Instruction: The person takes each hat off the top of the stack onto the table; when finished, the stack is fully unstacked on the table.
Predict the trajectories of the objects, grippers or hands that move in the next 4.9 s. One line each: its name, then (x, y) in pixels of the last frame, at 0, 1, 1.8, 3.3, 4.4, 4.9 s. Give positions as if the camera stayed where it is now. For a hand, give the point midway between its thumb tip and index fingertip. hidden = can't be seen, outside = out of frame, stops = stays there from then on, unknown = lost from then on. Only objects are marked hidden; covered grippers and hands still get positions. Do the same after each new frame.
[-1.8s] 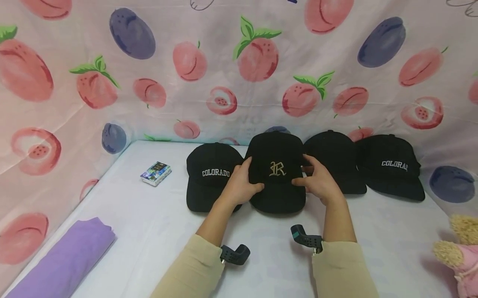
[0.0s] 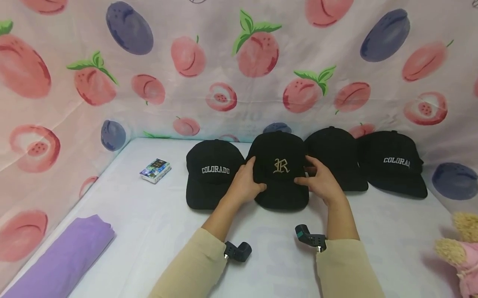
black cap with gold R: (279, 169) (278, 164) (277, 159) (276, 153) (279, 152) (281, 152)
right hand: (301, 166) (299, 162) (298, 158) (294, 158) (297, 158) (298, 156)

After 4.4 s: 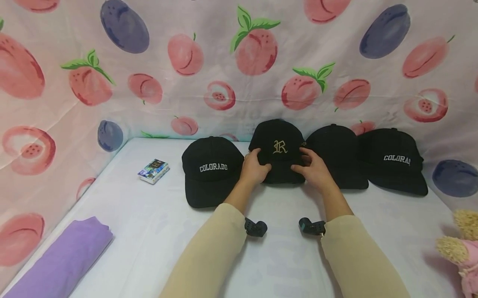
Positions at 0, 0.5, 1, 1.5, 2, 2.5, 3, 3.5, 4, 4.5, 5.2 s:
left hand: (265, 155) (268, 155) (268, 155) (268, 153) (269, 157) (267, 160) (262, 158) (253, 158) (236, 159) (222, 157) (210, 159)
right hand: (297, 156) (298, 155) (298, 156) (299, 154) (295, 152) (287, 150) (281, 150) (274, 150) (267, 151) (260, 153) (252, 156)

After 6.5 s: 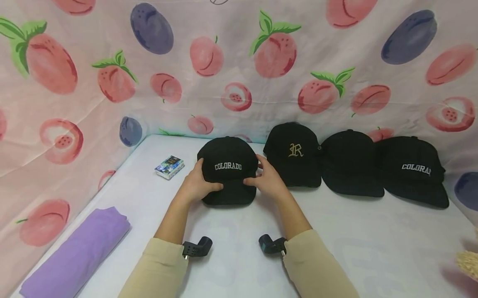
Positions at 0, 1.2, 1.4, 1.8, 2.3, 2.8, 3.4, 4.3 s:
black COLORADO cap: (228, 171) (231, 170) (232, 169) (233, 165) (234, 160) (233, 156) (234, 150) (239, 147)
left hand: (212, 171) (218, 168) (219, 167) (220, 163) (222, 158) (220, 154) (222, 148) (226, 147)
right hand: (251, 166) (252, 168) (252, 167) (254, 163) (255, 158) (254, 154) (254, 149) (256, 148)

